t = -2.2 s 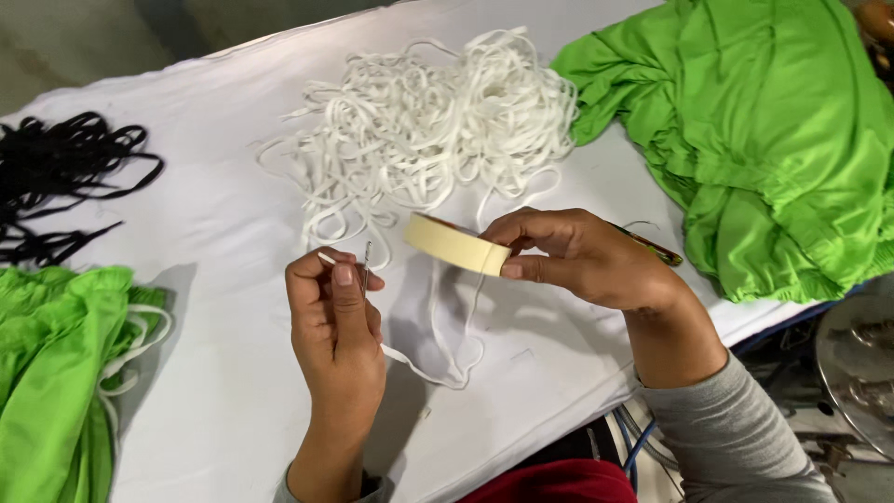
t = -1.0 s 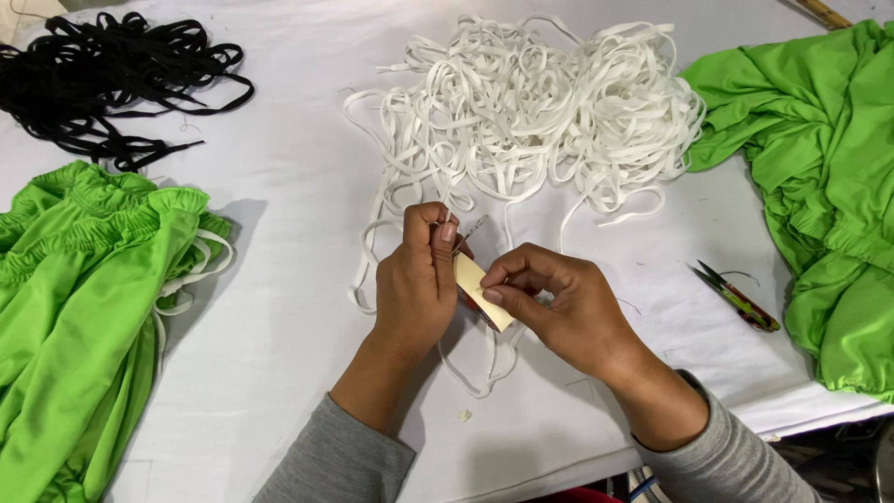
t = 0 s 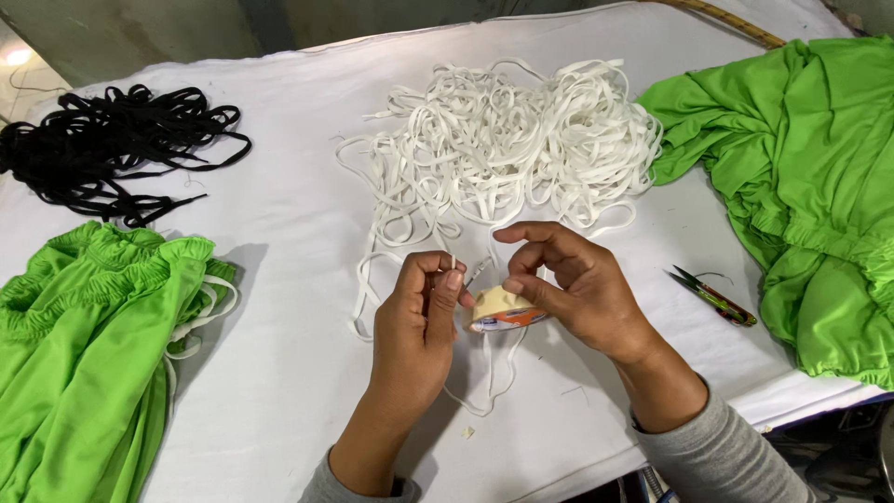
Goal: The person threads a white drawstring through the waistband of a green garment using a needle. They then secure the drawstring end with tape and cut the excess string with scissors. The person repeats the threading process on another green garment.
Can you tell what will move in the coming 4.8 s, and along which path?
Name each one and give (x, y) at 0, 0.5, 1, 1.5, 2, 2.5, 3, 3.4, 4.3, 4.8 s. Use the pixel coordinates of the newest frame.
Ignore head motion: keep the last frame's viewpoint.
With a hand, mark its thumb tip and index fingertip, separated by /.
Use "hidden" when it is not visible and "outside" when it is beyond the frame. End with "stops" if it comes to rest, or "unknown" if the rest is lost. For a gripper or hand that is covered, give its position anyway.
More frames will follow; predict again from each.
roll of masking tape: (506, 309) (518, 317) (520, 326) (523, 330) (518, 329) (517, 323) (517, 330) (516, 335) (516, 330) (508, 332)
metal threading needle: (476, 272) (489, 285) (489, 298) (490, 301) (485, 305) (480, 295) hidden hidden hidden hidden
left hand: (451, 274)/(460, 276) (476, 289)/(478, 288) (476, 295)/(479, 291) (481, 301)/(499, 304) (480, 302)/(493, 317) (473, 298)/(487, 303) (477, 302)/(481, 339) (487, 305)/(498, 304) (486, 305)/(494, 312) (487, 302)/(479, 301)
right hand: (507, 284)/(505, 242) (516, 285)/(509, 268) (513, 291)/(505, 280) (501, 291)/(500, 289) (491, 298)/(489, 290) (505, 283)/(501, 284) (495, 297)/(487, 282) (500, 295)/(492, 285) (496, 295)/(492, 293) (498, 296)/(495, 287)

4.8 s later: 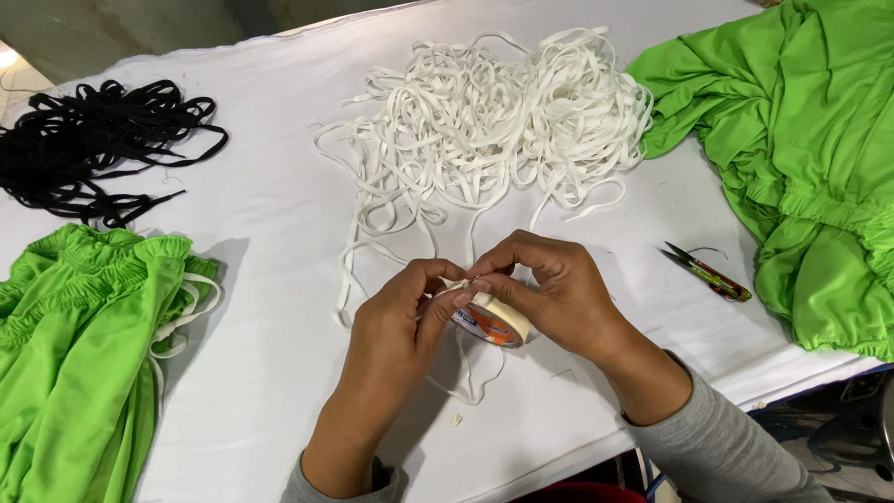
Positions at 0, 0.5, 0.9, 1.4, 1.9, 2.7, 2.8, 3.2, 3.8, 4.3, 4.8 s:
roll of masking tape: (489, 319) (498, 311) (486, 290) (480, 304) (488, 309) (489, 307) (486, 303) (490, 332) (476, 335) (480, 341) (468, 361)
white drawstring: (474, 401) (471, 396) (469, 396) (470, 395) (469, 399) (472, 397) (472, 396) (468, 398) (461, 397) (464, 393) (447, 381)
metal threading needle: hidden hidden hidden hidden hidden hidden hidden hidden (322, 368) (326, 364) (423, 322)
left hand: (466, 289)/(459, 288) (457, 286)/(459, 278) (466, 296)/(469, 288) (460, 293)/(456, 299) (447, 285)/(449, 291) (453, 289)/(464, 293) (454, 289)/(463, 305) (445, 306)/(443, 333) (453, 307)/(437, 314) (449, 307)/(438, 325) (457, 320)/(440, 313)
right hand: (477, 282)/(475, 273) (495, 279)/(487, 237) (477, 275)/(482, 260) (483, 275)/(476, 239) (470, 283)/(472, 279) (470, 285)/(481, 277) (469, 285)/(479, 278) (462, 296)/(458, 289) (467, 297)/(465, 297) (462, 311)/(463, 301) (469, 302)/(475, 308)

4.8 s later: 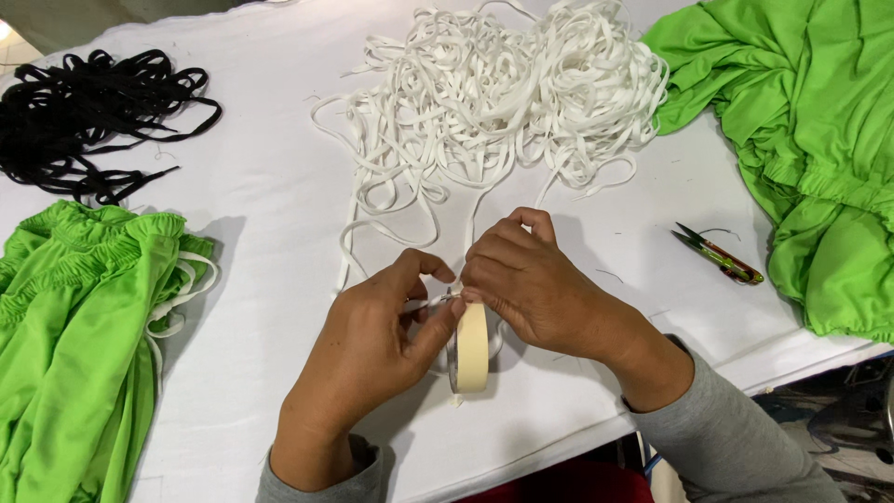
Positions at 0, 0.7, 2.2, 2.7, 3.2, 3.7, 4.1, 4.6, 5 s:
roll of masking tape: (469, 345) (478, 288) (481, 293) (482, 288) (552, 297) (664, 251) (673, 260) stops
white drawstring: (447, 366) (471, 382) (467, 383) (466, 383) (469, 386) (468, 387) (481, 374) (555, 300) (620, 324)
metal threading needle: (423, 305) hidden (337, 334) (341, 334) (390, 317) (438, 300) (499, 309) (540, 344) (681, 365)
thread snips: (721, 256) (721, 256) (526, 282) (533, 311) (539, 371) (637, 273) (676, 289) stops
left hand: (458, 304)/(441, 295) (472, 285)/(471, 279) (468, 297)/(465, 279) (468, 280)/(462, 281) (429, 255)/(444, 256) (466, 285)/(467, 288) (497, 307)/(515, 330) (553, 354)/(556, 362) (611, 368)/(600, 370)
right hand: (471, 284)/(477, 291) (492, 330)/(502, 320) (510, 305)/(514, 295) (494, 325)/(492, 311) (520, 357)/(544, 344) (603, 294)/(630, 244) (509, 310)/(511, 295) (559, 353)/(556, 329) (767, 385)/(764, 379)

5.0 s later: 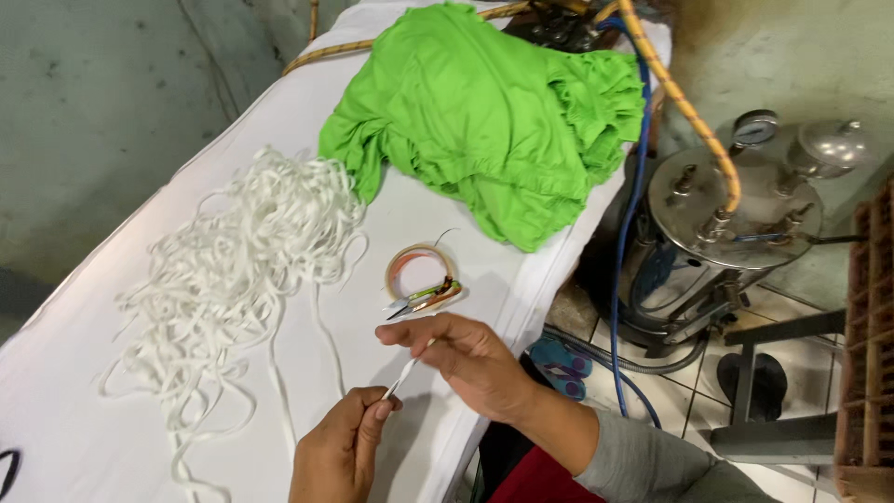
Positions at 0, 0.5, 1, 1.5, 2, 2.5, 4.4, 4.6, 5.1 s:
white drawstring: (339, 384) (537, 238) (538, 234) (517, 224) (471, 202) (395, 385) hidden hidden (358, 342)
metal threading needle: (405, 372) (651, 171) (625, 177) (630, 102) (451, 99) hidden hidden hidden (318, 278)
green shorts: (468, 119) (468, 119) (468, 112) (389, 136) (284, 350) (324, 408) (313, 356) (290, 379) (267, 384)
left hand: (384, 407)/(394, 408) (494, 253)/(481, 240) (471, 177)/(477, 132) (191, 174)/(159, 138) outside outside outside outside outside
right hand: (424, 353)/(419, 351) (619, 190)/(631, 155) (587, 190)/(590, 172) (600, 110)/(599, 99) (434, 125)/(436, 131) (376, 499)/(394, 497) unknown

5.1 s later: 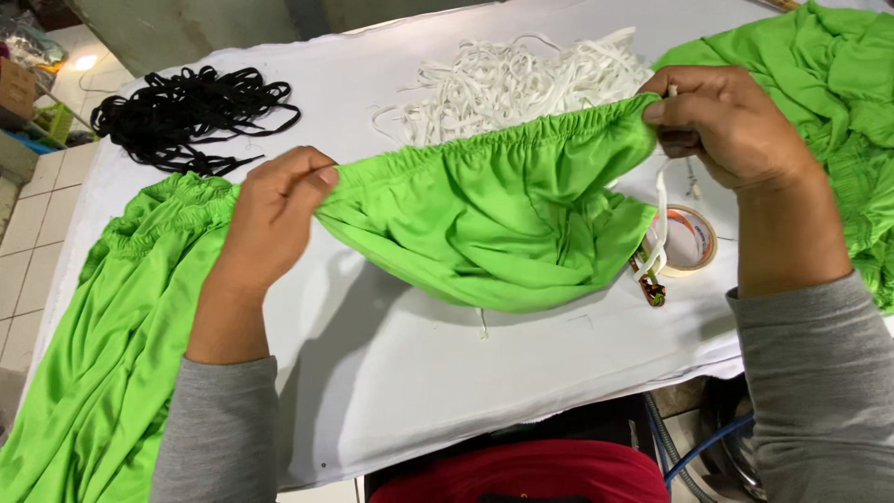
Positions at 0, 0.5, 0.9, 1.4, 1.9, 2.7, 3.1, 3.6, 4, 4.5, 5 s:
white drawstring: (658, 238) (629, 280) (636, 277) (624, 173) (632, 211) (629, 219) (624, 215) (622, 214) (629, 213) (632, 216) (640, 221)
metal threading needle: (687, 161) (671, 185) (658, 203) (600, 231) (538, 261) (578, 273) (506, 262) (506, 269) (506, 289) hidden hidden
green shorts: (489, 210) (494, 266) (507, 260) (498, 256) (496, 248) (492, 251) (491, 248) (492, 247) (500, 241) stops
left hand: (322, 176)/(325, 191) (438, 214)/(446, 182) (461, 252)/(457, 255) (475, 256)/(485, 252) (471, 260)/(479, 251) (484, 268)/(492, 260) (482, 274)/(487, 261) (488, 282)/(485, 265) (493, 288)/(492, 271) (491, 298)/(494, 276) (506, 304)/(498, 292)
right hand: (647, 116)/(644, 103) (576, 215)/(557, 219) (626, 207)/(625, 219) (590, 228)/(552, 183) (514, 263)/(502, 243) (517, 272)/(511, 276) (510, 262)/(504, 254) (545, 266)/(522, 260) (533, 289)/(502, 245) (543, 287)/(535, 281) (521, 306)/(538, 295)

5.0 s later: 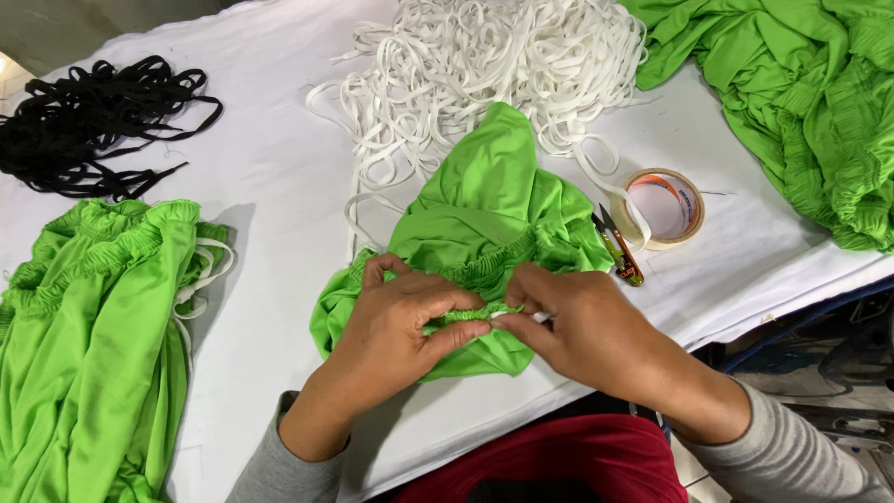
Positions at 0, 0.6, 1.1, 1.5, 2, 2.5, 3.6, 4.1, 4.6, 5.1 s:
white drawstring: (629, 205) (618, 203) (575, 192) (595, 202) (590, 193) (577, 189) (588, 195) (592, 198) (592, 197) (594, 183)
green shorts: (472, 249) (472, 248) (463, 258) (468, 254) (460, 247) (459, 256) (451, 259) (461, 260) (462, 263) (470, 264)
left hand: (484, 323)/(472, 308) (445, 310)/(440, 297) (438, 314)/(423, 288) (423, 309)/(408, 296) (437, 309)/(422, 298) (434, 313)/(424, 292) (442, 306)/(415, 304) (444, 314)/(426, 306) (437, 310)/(423, 302) (418, 295)/(393, 291)
right hand: (502, 317)/(519, 301) (492, 343)/(446, 271) (533, 279)/(541, 270) (512, 306)/(517, 265) (467, 309)/(442, 267) (506, 298)/(535, 292) (510, 312)/(495, 241) (513, 302)/(517, 298) (494, 305)/(506, 307) (594, 257)/(598, 242)

